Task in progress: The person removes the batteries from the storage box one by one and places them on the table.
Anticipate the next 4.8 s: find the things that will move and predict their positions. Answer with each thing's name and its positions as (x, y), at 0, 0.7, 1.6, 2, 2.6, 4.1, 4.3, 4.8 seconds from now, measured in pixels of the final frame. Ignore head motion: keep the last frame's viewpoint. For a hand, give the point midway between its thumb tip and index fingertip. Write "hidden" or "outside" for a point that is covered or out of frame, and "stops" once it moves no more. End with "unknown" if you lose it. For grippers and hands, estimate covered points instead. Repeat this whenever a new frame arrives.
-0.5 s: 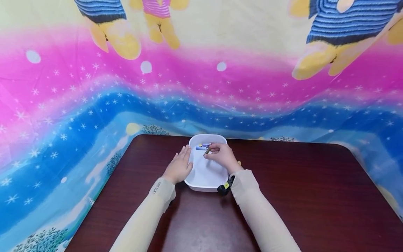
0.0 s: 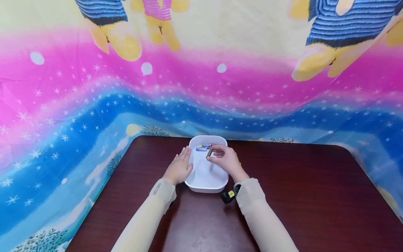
bronze battery: (210, 152) (218, 155) (234, 159) (242, 158) (247, 163) (244, 167) stops
right hand: (211, 153) (220, 156) (238, 160) (245, 159) (250, 162) (247, 167) stops

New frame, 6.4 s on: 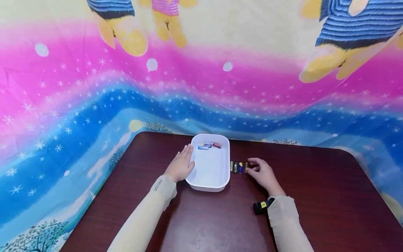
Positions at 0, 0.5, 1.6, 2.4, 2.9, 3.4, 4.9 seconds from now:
right hand: (250, 164) (248, 158) (230, 142) (219, 137) (214, 141) (211, 145) (206, 151)

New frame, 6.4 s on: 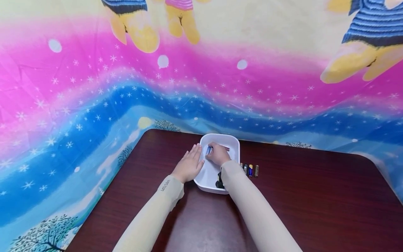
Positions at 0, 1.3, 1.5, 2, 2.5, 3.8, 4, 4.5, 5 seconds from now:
light blue battery: (208, 150) (211, 151) (211, 151) (213, 150) (211, 150) (221, 149) (224, 150) (231, 155) (243, 157)
right hand: (209, 151) (211, 152) (212, 152) (213, 152) (212, 151) (223, 150) (226, 152) (234, 156) (246, 159)

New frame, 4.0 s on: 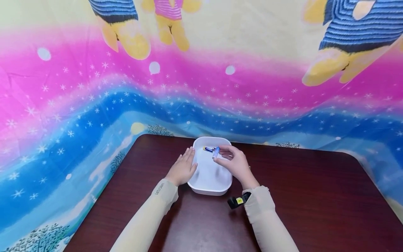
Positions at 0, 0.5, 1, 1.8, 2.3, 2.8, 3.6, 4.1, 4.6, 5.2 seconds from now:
light blue battery: (216, 152) (223, 156) (235, 158) (248, 160) (254, 162) (255, 166) (255, 171) stops
right hand: (218, 153) (226, 157) (237, 159) (251, 161) (257, 162) (258, 167) (258, 171) stops

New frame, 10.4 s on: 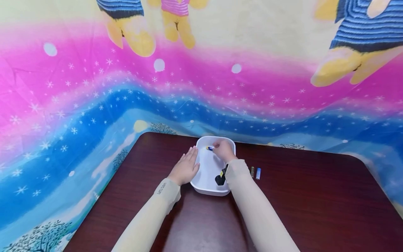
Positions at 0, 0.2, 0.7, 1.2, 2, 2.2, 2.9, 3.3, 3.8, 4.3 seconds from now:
dark blue battery with gold end: (210, 148) (210, 148) (210, 149) (207, 150) (203, 151) stops
right hand: (215, 148) (214, 150) (214, 151) (211, 151) (206, 152) stops

